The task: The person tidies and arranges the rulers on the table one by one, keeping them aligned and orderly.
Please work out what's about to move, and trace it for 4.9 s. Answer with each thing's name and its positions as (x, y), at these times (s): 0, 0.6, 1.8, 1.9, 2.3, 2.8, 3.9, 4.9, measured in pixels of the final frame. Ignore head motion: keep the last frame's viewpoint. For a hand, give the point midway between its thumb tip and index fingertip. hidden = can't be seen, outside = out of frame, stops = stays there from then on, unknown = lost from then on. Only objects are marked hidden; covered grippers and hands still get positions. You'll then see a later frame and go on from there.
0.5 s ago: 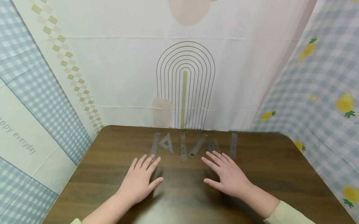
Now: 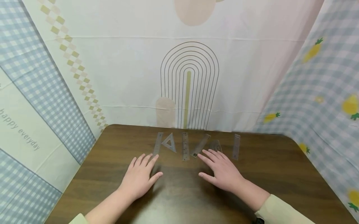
left hand: (161, 164) (157, 160) (153, 155) (153, 155) (154, 155) (155, 155) (157, 156) (157, 154)
right hand: (200, 164) (191, 158) (176, 149) (175, 148) (171, 143) (168, 138) (162, 135) (161, 135)

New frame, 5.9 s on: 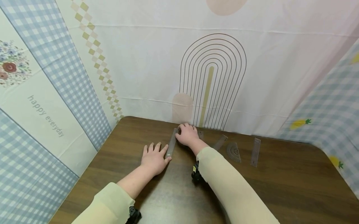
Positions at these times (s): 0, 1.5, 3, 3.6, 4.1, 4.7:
plain clear ruler: (172, 143) (173, 141) (179, 145) (182, 153) (181, 158) (177, 165)
right hand: (178, 131) (180, 127) (186, 130) (189, 138) (189, 141) (184, 148)

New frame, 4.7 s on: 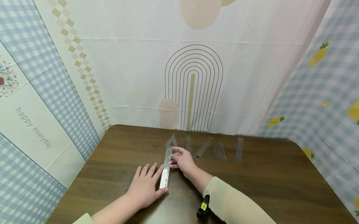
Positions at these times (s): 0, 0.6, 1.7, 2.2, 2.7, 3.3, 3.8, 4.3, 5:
plain clear ruler: (166, 167) (163, 173) (163, 174) (163, 174) (163, 175) (163, 175) (162, 176) (159, 193) (159, 193)
right hand: (172, 151) (169, 156) (168, 157) (168, 159) (168, 160) (168, 159) (168, 159) (169, 157) (180, 154)

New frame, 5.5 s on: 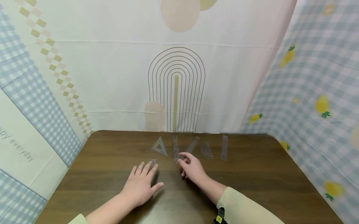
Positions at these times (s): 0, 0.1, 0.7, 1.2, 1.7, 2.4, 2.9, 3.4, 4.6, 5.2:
right hand: (180, 156) (181, 156) (183, 153) (183, 150) (181, 147) (180, 142) (180, 140) (179, 139) stops

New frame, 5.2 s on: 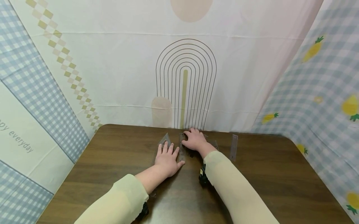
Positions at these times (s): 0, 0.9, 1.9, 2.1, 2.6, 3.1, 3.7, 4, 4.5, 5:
clear ruler with dark patterns: (182, 147) (183, 146) (183, 145) (183, 145) (185, 145) (185, 145) (185, 148) (185, 152) (182, 159) (180, 163)
right hand: (184, 136) (186, 134) (186, 131) (187, 131) (189, 130) (190, 131) (191, 133) (190, 135) (188, 142) (185, 146)

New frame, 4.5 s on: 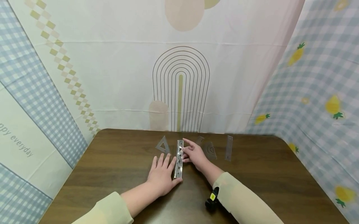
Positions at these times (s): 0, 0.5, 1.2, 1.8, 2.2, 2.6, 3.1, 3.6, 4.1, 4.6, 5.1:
clear ruler with dark patterns: (179, 159) (177, 163) (171, 174) (167, 177) stops
right hand: (185, 143) (182, 147) (174, 156) (170, 159) (169, 160) (169, 162) (169, 163) stops

